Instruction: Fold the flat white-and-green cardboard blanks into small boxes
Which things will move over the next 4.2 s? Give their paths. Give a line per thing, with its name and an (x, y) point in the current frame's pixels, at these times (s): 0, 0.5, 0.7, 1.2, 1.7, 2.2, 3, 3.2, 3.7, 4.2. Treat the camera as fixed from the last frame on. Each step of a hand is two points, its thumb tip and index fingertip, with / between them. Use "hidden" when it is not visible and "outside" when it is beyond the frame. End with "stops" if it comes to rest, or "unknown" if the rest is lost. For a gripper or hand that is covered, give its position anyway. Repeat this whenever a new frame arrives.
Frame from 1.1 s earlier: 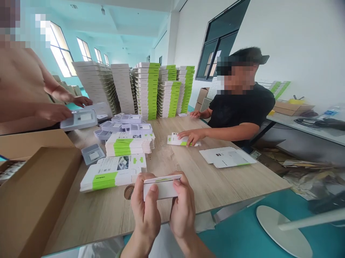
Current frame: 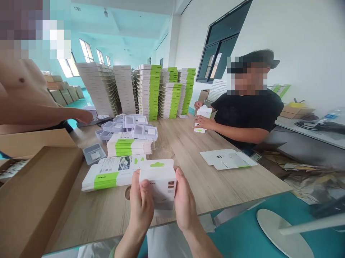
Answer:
white-and-green cardboard box blank: (160, 188) (156, 201) (149, 197) (179, 173) (186, 163) stops
white-and-green cardboard box blank: (114, 169) (114, 169) (114, 169) (115, 171) (133, 172) (146, 215) (151, 221) (153, 209) (153, 223) (156, 231)
left hand: (144, 177)/(151, 172) (137, 175)/(143, 173) (123, 177)/(132, 175) (129, 179)/(129, 168) (119, 189)/(125, 187) (139, 199)/(146, 212) (149, 204)/(149, 219) (147, 199)/(149, 216) (147, 209)/(139, 187) (144, 220)/(131, 210)
right hand: (176, 170)/(160, 174) (166, 195)/(165, 178) (161, 205)/(161, 188) (189, 166)/(188, 168) (178, 175)/(177, 169) (157, 183)/(161, 184) (157, 202)/(150, 203) (156, 200)/(153, 200) (163, 196)/(163, 177) (189, 204)/(172, 194)

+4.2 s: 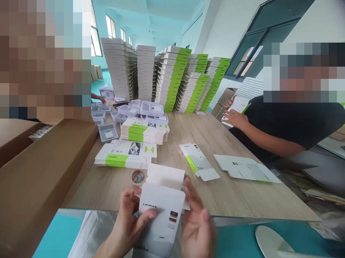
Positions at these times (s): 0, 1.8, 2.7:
white-and-green cardboard box blank: (160, 219) (167, 240) (176, 232)
right hand: (200, 204)/(179, 188) (166, 230)/(160, 228) (168, 205)/(184, 223)

